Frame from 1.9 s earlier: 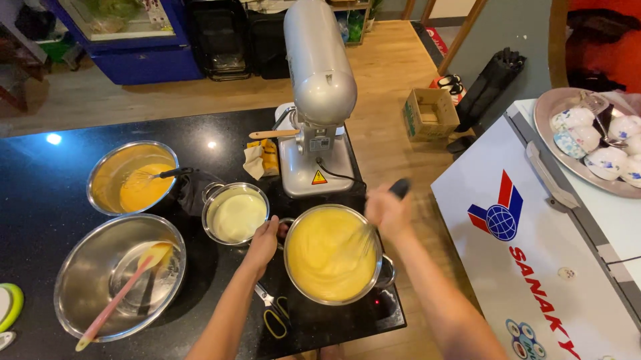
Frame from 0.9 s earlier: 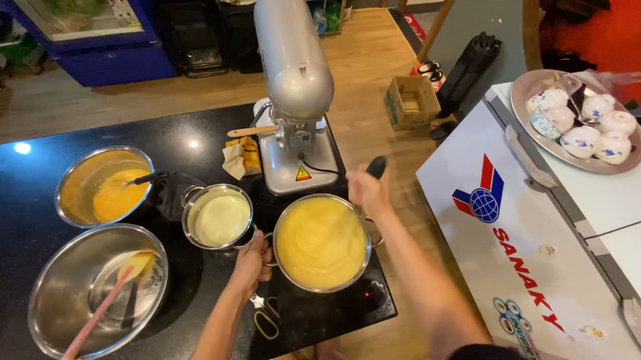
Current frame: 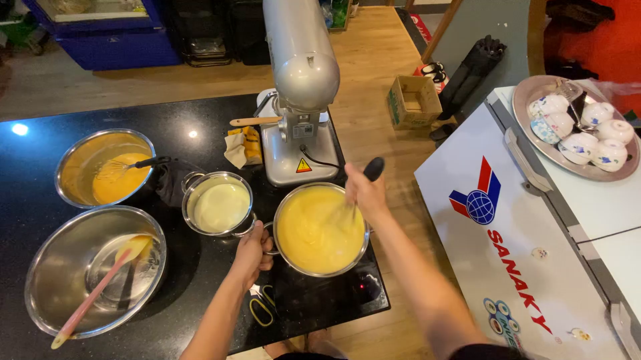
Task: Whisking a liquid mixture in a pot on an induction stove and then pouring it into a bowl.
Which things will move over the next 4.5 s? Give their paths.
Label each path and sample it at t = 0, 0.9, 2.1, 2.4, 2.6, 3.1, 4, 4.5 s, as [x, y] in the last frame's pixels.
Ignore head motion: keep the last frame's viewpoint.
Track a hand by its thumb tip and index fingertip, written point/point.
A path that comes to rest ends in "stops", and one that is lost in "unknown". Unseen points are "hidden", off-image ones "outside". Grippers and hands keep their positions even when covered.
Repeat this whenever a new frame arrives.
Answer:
wire whisk with black handle: [354, 196] [348, 212] [341, 192] [350, 200] [338, 216] [321, 204] [350, 208] [340, 204]
right hand: [348, 168]/[358, 190] [341, 197]/[346, 205] [338, 178]/[336, 176] [349, 173]/[360, 186] [335, 198]/[351, 210] [316, 181]/[328, 200] [343, 184]/[341, 202] [345, 189]/[350, 205]

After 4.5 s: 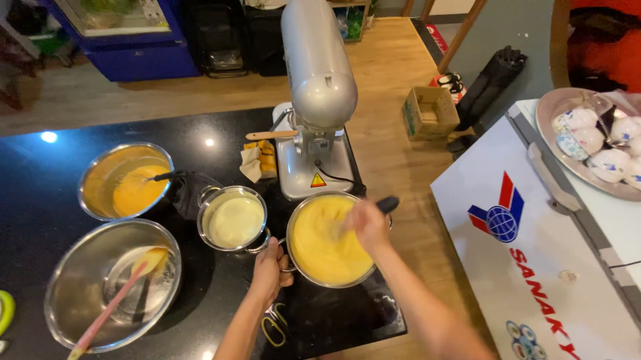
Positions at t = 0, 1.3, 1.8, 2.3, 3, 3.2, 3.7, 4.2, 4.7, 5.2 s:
wire whisk with black handle: [355, 220] [380, 216] [365, 233] [365, 225] [369, 232] [361, 226] [381, 210] [376, 222] [360, 232] [360, 200]
left hand: [273, 237]/[274, 259] [288, 253]/[290, 273] [272, 224]/[283, 230] [278, 222]/[292, 233] [282, 236]/[277, 260] [281, 237]/[277, 260] stops
right hand: [360, 205]/[366, 222] [384, 186]/[389, 199] [369, 211]/[377, 224] [375, 207]/[374, 216] [371, 206]/[372, 213] [370, 209]/[363, 218] [393, 184]/[407, 202] [372, 194]/[380, 207] [362, 215]/[374, 230] [360, 179]/[375, 195]

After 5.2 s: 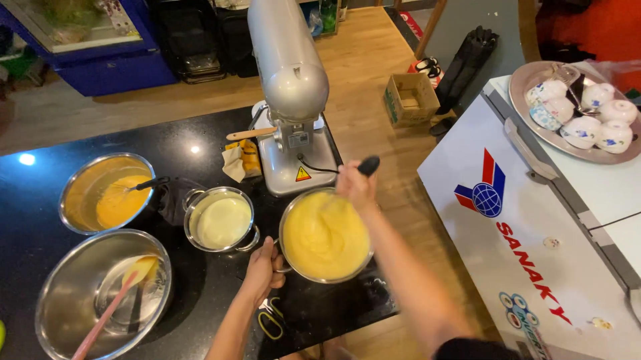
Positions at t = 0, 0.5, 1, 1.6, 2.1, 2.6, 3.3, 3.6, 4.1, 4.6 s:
wire whisk with black handle: [343, 188] [333, 217] [358, 209] [372, 204] [360, 221] [334, 246] [367, 273] [367, 268] [375, 271] [370, 276]
large steel mixing bowl: [104, 295] [104, 295] [104, 295] [104, 295] [104, 295] [104, 295] [85, 310] [126, 328] [154, 342] hidden
spatula with pink handle: [114, 305] [114, 305] [114, 305] [114, 305] [114, 305] [114, 305] [114, 305] [114, 305] [179, 316] [181, 317]
left hand: [269, 236]/[267, 260] [263, 239]/[264, 262] [262, 238]/[260, 262] [265, 239]/[264, 263] [264, 242]/[265, 259] [264, 248]/[265, 233] [181, 321]/[147, 306] [220, 323]/[196, 304] [192, 351]/[164, 337] [184, 353]/[161, 343]
right hand: [341, 167]/[357, 181] [336, 202]/[347, 213] [347, 192]/[354, 203] [357, 180]/[372, 188] [355, 195]/[362, 201] [359, 196]/[361, 207] [425, 239]/[419, 257] [422, 238]/[418, 258] [428, 242]/[425, 261] [428, 248]/[423, 265]

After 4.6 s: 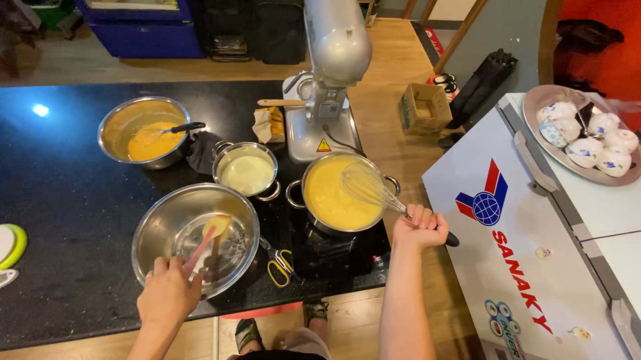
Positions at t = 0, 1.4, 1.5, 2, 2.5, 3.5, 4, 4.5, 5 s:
large steel two-handled pot: [344, 193] [344, 193] [344, 193] [200, 209] [200, 177] [160, 115] [151, 122] [137, 147] [136, 159]
wire whisk with black handle: [397, 206] [175, 259] stops
spatula with pink handle: [196, 256] [136, 248] [170, 227] [202, 161] [201, 84] [235, 77] [235, 97] [163, 191] [163, 193]
left hand: [202, 279]/[182, 267] [86, 335]/[120, 308] [99, 341]/[124, 316] [82, 201]/[94, 217] [47, 165]/[42, 182] outside outside [3, 152]/[6, 186] [7, 180]/[2, 212]
right hand: [436, 216]/[430, 230] [84, 317]/[96, 317] [119, 292]/[120, 298] [213, 194]/[218, 205] [209, 140]/[211, 148] [197, 123]/[207, 139] [192, 131]/[197, 143] [184, 235]/[185, 215] [174, 224]/[179, 225]

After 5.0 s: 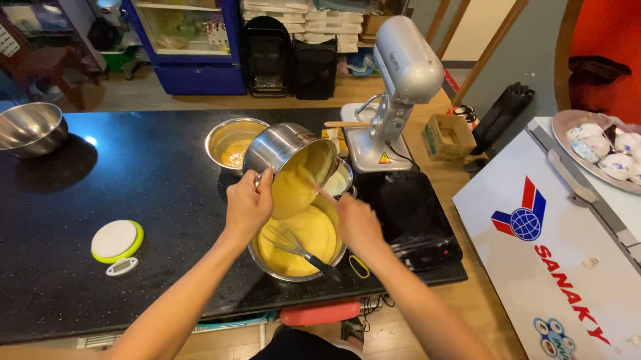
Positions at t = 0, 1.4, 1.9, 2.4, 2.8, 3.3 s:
large steel two-handled pot: [290, 168] [306, 185] [311, 176] [311, 175] [312, 180] [318, 185]
spatula with pink handle: [322, 191] [331, 176] [301, 192] [281, 197] [312, 186] [296, 196]
left hand: [267, 173]/[259, 194] [262, 178]/[259, 202] [245, 167]/[245, 193] [244, 166]/[245, 193] [247, 168]/[245, 198] [258, 172]/[252, 198]
right hand: [341, 211]/[340, 213] [345, 188]/[353, 186] [322, 199]/[323, 198] [290, 219]/[295, 220] [335, 199]/[334, 196] [318, 204]/[314, 203]

